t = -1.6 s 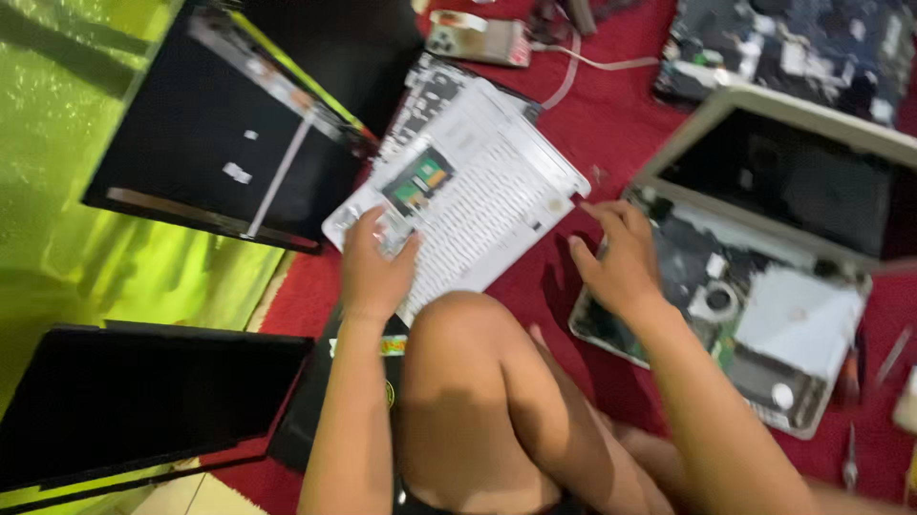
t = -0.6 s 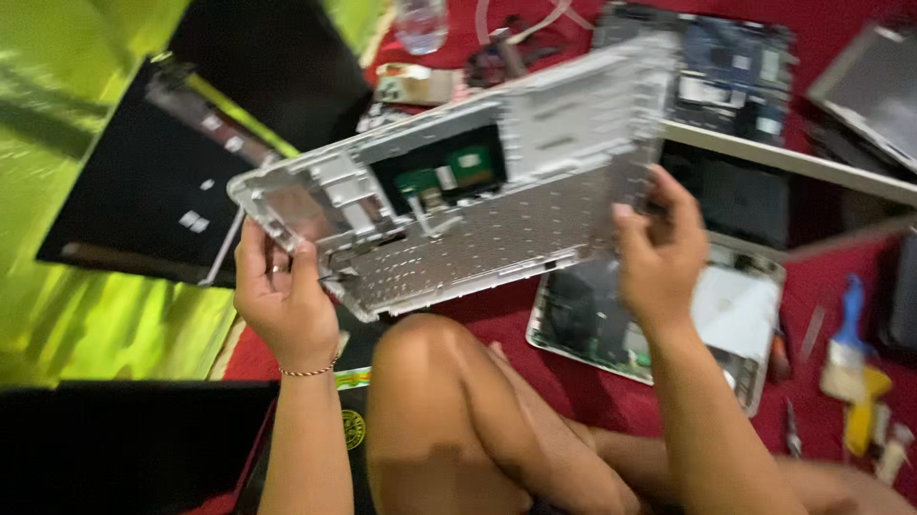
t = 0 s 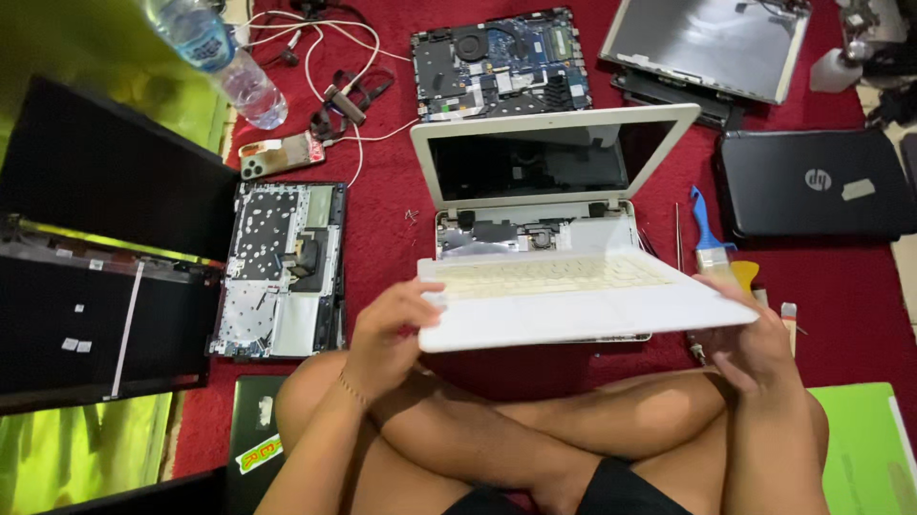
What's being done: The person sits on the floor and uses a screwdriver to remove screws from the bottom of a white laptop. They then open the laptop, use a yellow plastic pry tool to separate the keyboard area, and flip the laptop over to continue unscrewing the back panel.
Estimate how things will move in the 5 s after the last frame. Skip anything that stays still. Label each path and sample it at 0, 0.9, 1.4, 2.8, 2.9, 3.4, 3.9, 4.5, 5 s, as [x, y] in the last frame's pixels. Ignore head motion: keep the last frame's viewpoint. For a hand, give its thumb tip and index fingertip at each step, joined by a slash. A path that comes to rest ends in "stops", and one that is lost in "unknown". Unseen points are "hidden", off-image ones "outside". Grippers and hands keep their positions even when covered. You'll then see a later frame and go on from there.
white keyboard top case: [573, 300] [538, 287] [540, 275] [542, 270] stops
left hand: [434, 319]/[435, 322] [435, 301]/[441, 289] [447, 296]/[436, 266] [454, 329]/[436, 274] [458, 325]/[437, 268] [464, 331]/[446, 264] [470, 302]/[445, 227] [483, 281]/[445, 230] [482, 274]/[446, 231]
right hand: [744, 277]/[700, 279] [645, 309]/[638, 278] [645, 302]/[650, 276] [615, 299]/[625, 277] [608, 303]/[630, 270] [550, 334]/[607, 290] [496, 261]/[514, 223] [541, 238]/[561, 224] [587, 244]/[623, 214]

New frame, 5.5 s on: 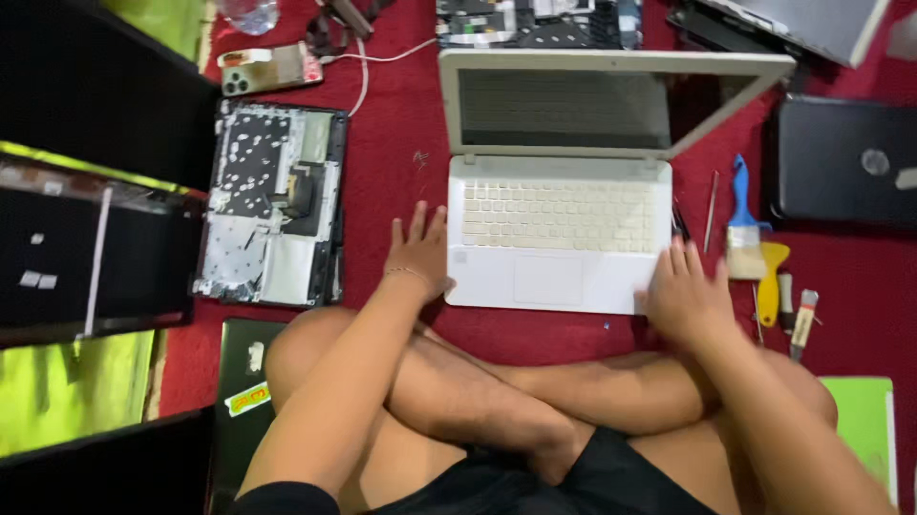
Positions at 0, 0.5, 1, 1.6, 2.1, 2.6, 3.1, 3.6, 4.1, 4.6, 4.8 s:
white laptop: [562, 183] [562, 183] [563, 180] [563, 228] [558, 228] [569, 170] [549, 212] [527, 229] [540, 251] stops
black and silver precision screwdriver: [708, 318] [708, 318] [708, 318] [708, 318] [708, 318] [708, 318] [708, 318] [708, 318] [708, 318] [703, 301] [662, 287]
left hand: [463, 278]/[444, 224] [438, 276]/[452, 223] [507, 323]/[529, 296] [533, 374]/[514, 358] [526, 293]/[522, 299] [524, 266]/[540, 256] [448, 212]/[443, 234] [451, 225]/[426, 231] [472, 249]/[441, 244] [527, 279]/[520, 246] [488, 266]/[469, 230]
right hand: [639, 281]/[662, 246] [638, 298]/[664, 259] [602, 85]/[628, 3] [556, 297]/[559, 285] [556, 306]/[542, 273] [579, 216]/[577, 190] [559, 250]/[579, 241] [540, 309]/[542, 321] [620, 296]/[657, 257] [699, 320]/[708, 316] [701, 308]/[712, 305]

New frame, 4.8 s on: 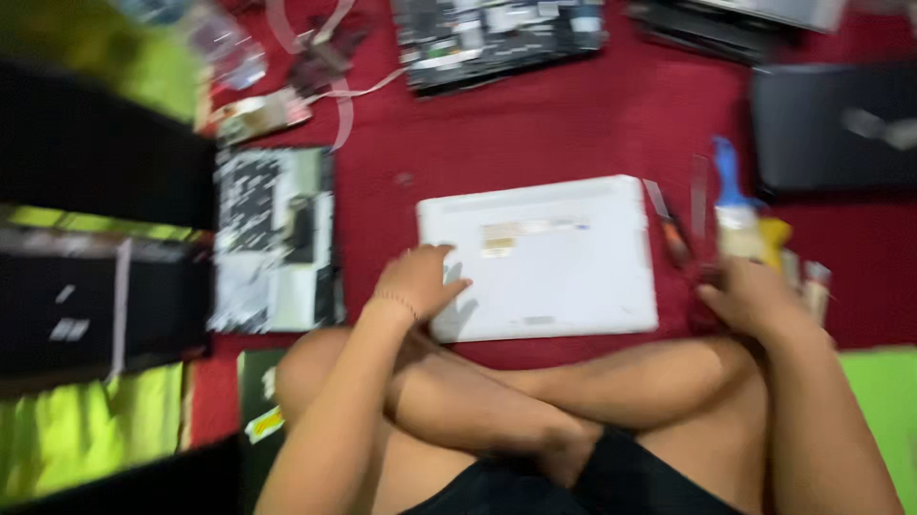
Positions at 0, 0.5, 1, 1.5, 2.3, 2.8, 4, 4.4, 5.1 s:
black and silver precision screwdriver: [653, 280] [525, 254] [524, 240] [523, 236] [584, 215] [581, 224] [483, 188] [423, 178] [415, 183]
tiny screw: hidden hidden hidden hidden hidden [505, 227] [445, 205] [411, 199] [409, 201]
left hand: [471, 278]/[453, 245] [401, 211]/[405, 205] [405, 192]/[404, 184] [411, 186]/[408, 183] [457, 231]/[459, 221] [501, 230]/[504, 228] [408, 202]/[409, 195] [428, 219]/[427, 214] [414, 217]/[421, 210]
right hand: [696, 297]/[709, 293] [541, 274]/[541, 248] [535, 252]/[536, 234] [530, 252]/[534, 234] [586, 221]/[607, 202] [599, 225]/[615, 220] [502, 187]/[514, 173] [443, 184]/[449, 171] [426, 187]/[438, 176]

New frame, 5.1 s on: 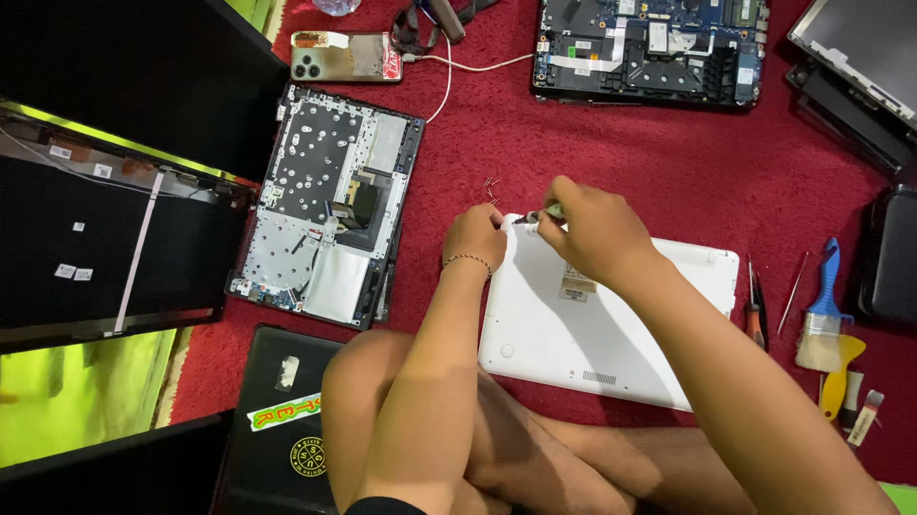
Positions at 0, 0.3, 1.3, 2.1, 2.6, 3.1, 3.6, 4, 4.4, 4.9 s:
black and silver precision screwdriver: [546, 215] [513, 223] [517, 217] hidden hidden hidden hidden hidden hidden hidden
left hand: [499, 232]/[505, 225] [514, 237]/[515, 194] [544, 227]/[530, 149] [539, 226]/[521, 142] [540, 225]/[507, 139] [506, 214]/[512, 143] [490, 225]/[489, 217] [490, 223]/[486, 224] [483, 201]/[485, 210] [492, 184]/[495, 184]
right hand: [540, 214]/[555, 205] [532, 212]/[549, 202] [537, 196]/[546, 181] [535, 203]/[545, 180] [533, 201]/[543, 191] [525, 209]/[539, 182] [533, 210]/[540, 191] [525, 217]/[537, 187] [544, 206]/[549, 204] [544, 203]/[549, 193]

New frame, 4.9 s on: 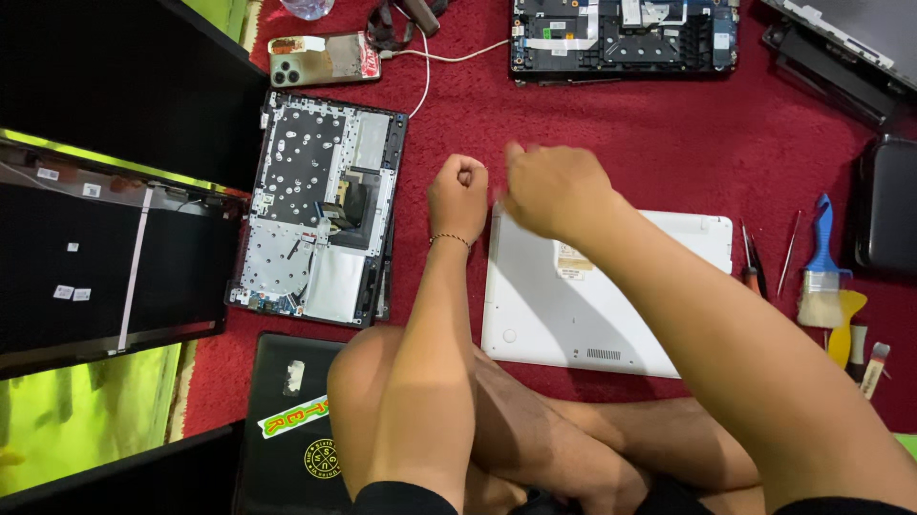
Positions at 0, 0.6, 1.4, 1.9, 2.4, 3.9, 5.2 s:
black and silver precision screwdriver: hidden hidden [510, 202] [583, 193] [688, 224] [631, 230] [595, 219]
tiny screw: hidden hidden hidden hidden [594, 208] [580, 230] hidden
left hand: [478, 170]/[480, 170] [485, 169]/[481, 169] [484, 166]/[484, 166] [509, 163]/[510, 160] [583, 207]/[592, 206] [553, 253]/[563, 228] [591, 235]/[587, 162]
right hand: [529, 182]/[534, 172] [520, 191]/[528, 172] [513, 202]/[525, 166] [576, 212]/[589, 189] [688, 222]/[713, 230] [638, 235]/[652, 222] [608, 216]/[626, 200]

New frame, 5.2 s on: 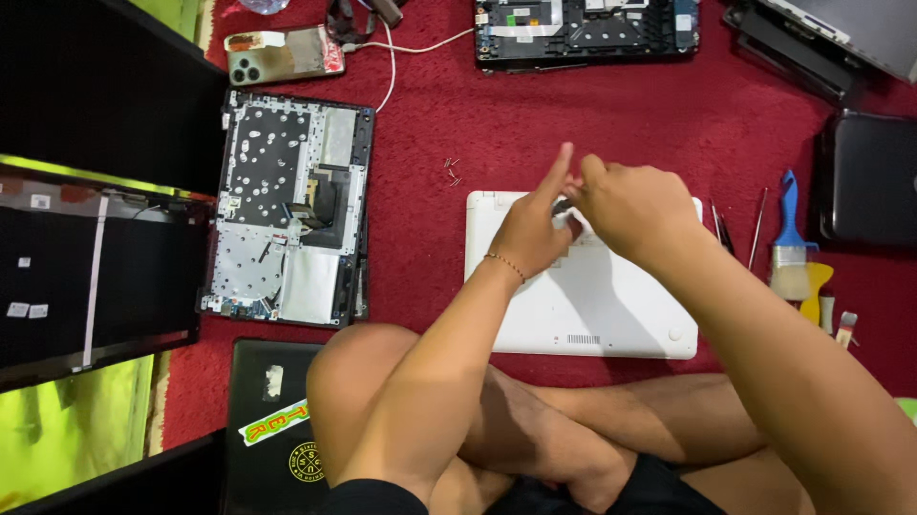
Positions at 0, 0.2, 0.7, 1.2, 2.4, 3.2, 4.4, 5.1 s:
black and silver precision screwdriver: [567, 203] [570, 199] [563, 208] [559, 207] [665, 236] [657, 238] [698, 216] [680, 215]
tiny screw: hidden hidden hidden hidden hidden [585, 225] [639, 213] [632, 215]
left hand: [565, 220]/[556, 146] [569, 213]/[563, 139] [578, 223]/[560, 141] [482, 192]/[487, 158] [562, 213]/[564, 218] [572, 231]/[580, 224] [543, 247]/[538, 195] [545, 242]/[539, 195]
right hand: [579, 199]/[597, 182] [573, 202]/[593, 176] [568, 205]/[592, 189] [573, 209]/[574, 185] [669, 239]/[691, 231] [663, 240]/[684, 235] [700, 223]/[722, 211] [678, 221]/[697, 209]

